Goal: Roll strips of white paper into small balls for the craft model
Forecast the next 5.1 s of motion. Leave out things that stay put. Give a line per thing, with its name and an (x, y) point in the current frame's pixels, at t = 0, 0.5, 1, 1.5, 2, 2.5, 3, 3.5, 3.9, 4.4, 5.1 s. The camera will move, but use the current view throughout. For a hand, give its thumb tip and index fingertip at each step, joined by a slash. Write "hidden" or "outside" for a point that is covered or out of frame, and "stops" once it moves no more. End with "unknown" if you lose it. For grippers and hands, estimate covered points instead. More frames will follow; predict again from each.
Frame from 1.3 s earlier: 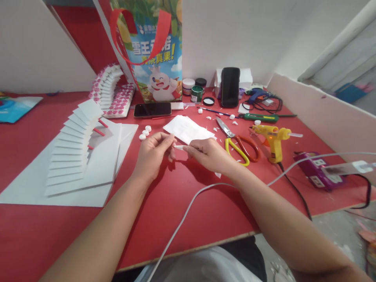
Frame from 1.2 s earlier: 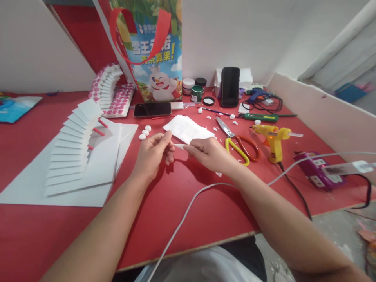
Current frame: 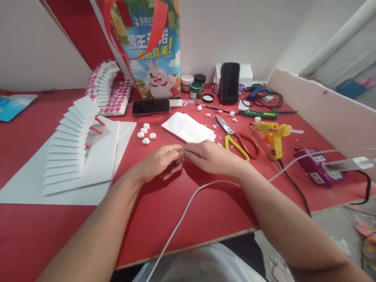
white tissue paper strip: (184, 150) (187, 148) (193, 149) (184, 143) (185, 145) (187, 146) (180, 149) (185, 145) stops
left hand: (183, 153)/(178, 163) (186, 146)/(183, 157) (187, 151)/(186, 158) (183, 141)/(183, 156) (185, 144)/(184, 155) (186, 150)/(184, 160) (178, 142)/(184, 158) (186, 149)/(181, 159) (182, 144)/(182, 158) (184, 145)/(181, 153) (183, 145)/(188, 151)
right hand: (186, 153)/(191, 162) (187, 146)/(192, 156) (188, 147)/(193, 153) (191, 151)/(190, 154) (190, 149)/(187, 155) (190, 151)/(196, 158) (186, 150)/(190, 155) (189, 150)/(195, 158) (189, 148)/(194, 156) (189, 148)/(193, 155) (188, 145)/(191, 157)

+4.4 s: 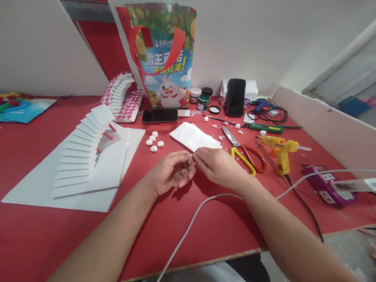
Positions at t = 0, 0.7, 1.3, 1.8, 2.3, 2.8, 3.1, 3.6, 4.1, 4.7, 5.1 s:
white tissue paper strip: (192, 155) (193, 155) (208, 172) (217, 172) (212, 179) (212, 176) (211, 180) (211, 175) (209, 173) (211, 171) (208, 173)
left hand: (191, 155)/(189, 164) (191, 155)/(195, 162) (188, 152)/(195, 155) (190, 153)/(195, 156) (190, 153)/(194, 157) (189, 152)/(192, 159) (190, 154)/(194, 157) (192, 155)/(198, 148) (192, 151)/(198, 149) (189, 152)/(194, 151) (189, 152)/(194, 152)
right hand: (196, 159)/(199, 166) (195, 156)/(198, 168) (194, 150)/(193, 155) (193, 155)/(199, 155) (191, 152)/(196, 156) (190, 152)/(196, 156) (193, 154)/(198, 156) (193, 151)/(198, 154) (191, 151)/(195, 154) (188, 155)/(193, 156) (191, 152)/(198, 159)

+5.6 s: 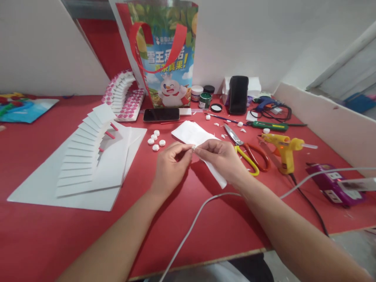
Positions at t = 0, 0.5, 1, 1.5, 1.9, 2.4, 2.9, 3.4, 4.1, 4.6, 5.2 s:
white tissue paper strip: (213, 170) (218, 163) (196, 152) (201, 149) (202, 153) (201, 152) (209, 161) (211, 162) (207, 164) (206, 168) (208, 165)
left hand: (192, 149)/(196, 148) (197, 152)/(196, 151) (195, 151)/(195, 151) (195, 151)/(203, 150) (199, 150)/(198, 154) (200, 151)/(202, 149) (194, 149)/(198, 151) (194, 149)/(194, 150) (195, 149)/(194, 151) (198, 149)/(195, 149) (194, 148)/(199, 147)
right hand: (193, 149)/(198, 154) (196, 152)/(200, 150) (196, 153)/(197, 161) (198, 151)/(199, 160) (197, 153)/(197, 161) (198, 153)/(195, 161) (193, 152)/(198, 156) (196, 143)/(197, 155) (191, 153)/(202, 152) (195, 154)/(200, 157) (196, 148)/(201, 153)

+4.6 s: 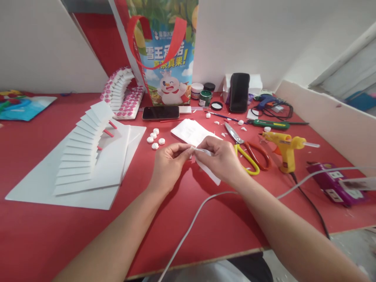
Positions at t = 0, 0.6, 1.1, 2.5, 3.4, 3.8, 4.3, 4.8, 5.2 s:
white tissue paper strip: (206, 166) (208, 163) (208, 165) (209, 167) (212, 166) (201, 161) (196, 162) (199, 162) (201, 161)
left hand: (197, 147)/(195, 147) (193, 147)/(199, 145) (195, 148)/(202, 146) (193, 148)/(201, 150) (195, 149)/(202, 149) (192, 146)/(195, 143) (191, 145)/(196, 140) (192, 149)/(200, 139) (195, 147)/(202, 143)
right hand: (194, 152)/(200, 155) (196, 147)/(200, 151) (195, 146)/(200, 150) (201, 140)/(191, 150) (196, 156)/(195, 159) (194, 147)/(200, 157) (195, 148)/(197, 160) (196, 147)/(198, 157) (197, 147)/(197, 156)

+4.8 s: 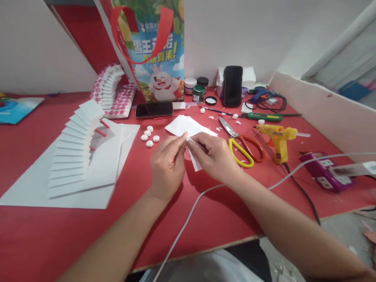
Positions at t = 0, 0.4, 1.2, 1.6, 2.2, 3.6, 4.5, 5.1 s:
white tissue paper strip: (193, 157) (196, 156) (196, 157) (198, 156) (205, 160) (187, 142) (190, 144) (192, 144)
left hand: (185, 144)/(193, 134) (188, 143)/(195, 138) (185, 141)/(189, 141) (186, 142)/(190, 142) (190, 145)/(192, 146) (188, 143)/(188, 143) (190, 145)/(195, 145) (190, 142)/(189, 144)
right hand: (189, 143)/(192, 153) (191, 142)/(191, 151) (198, 132)/(183, 145) (188, 141)/(185, 145) (200, 128)/(187, 142) (189, 143)/(195, 150) (190, 145)/(194, 152) (190, 145)/(193, 153)

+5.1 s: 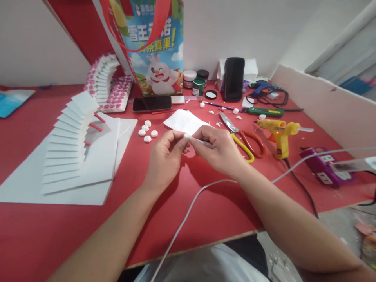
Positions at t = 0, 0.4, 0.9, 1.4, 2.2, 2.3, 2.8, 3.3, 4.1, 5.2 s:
white tissue paper strip: (191, 139) (190, 136) (187, 136) (201, 146) (188, 132) (189, 132) (191, 139) (196, 139) (191, 135) (194, 141)
left hand: (189, 137)/(188, 139) (188, 139)/(193, 137) (189, 138)/(196, 139) (186, 138)/(194, 140) (187, 135)/(192, 132) (187, 137)/(193, 129) (190, 140)/(195, 134) (182, 134)/(188, 133) (186, 135)/(190, 131) (185, 135)/(189, 133)
right hand: (189, 140)/(193, 148) (191, 137)/(194, 146) (187, 137)/(193, 148) (195, 133)/(189, 143) (189, 137)/(195, 142) (189, 136)/(194, 142) (188, 139)/(192, 145) (198, 120)/(189, 138) (188, 134)/(191, 142) (197, 120)/(192, 139)

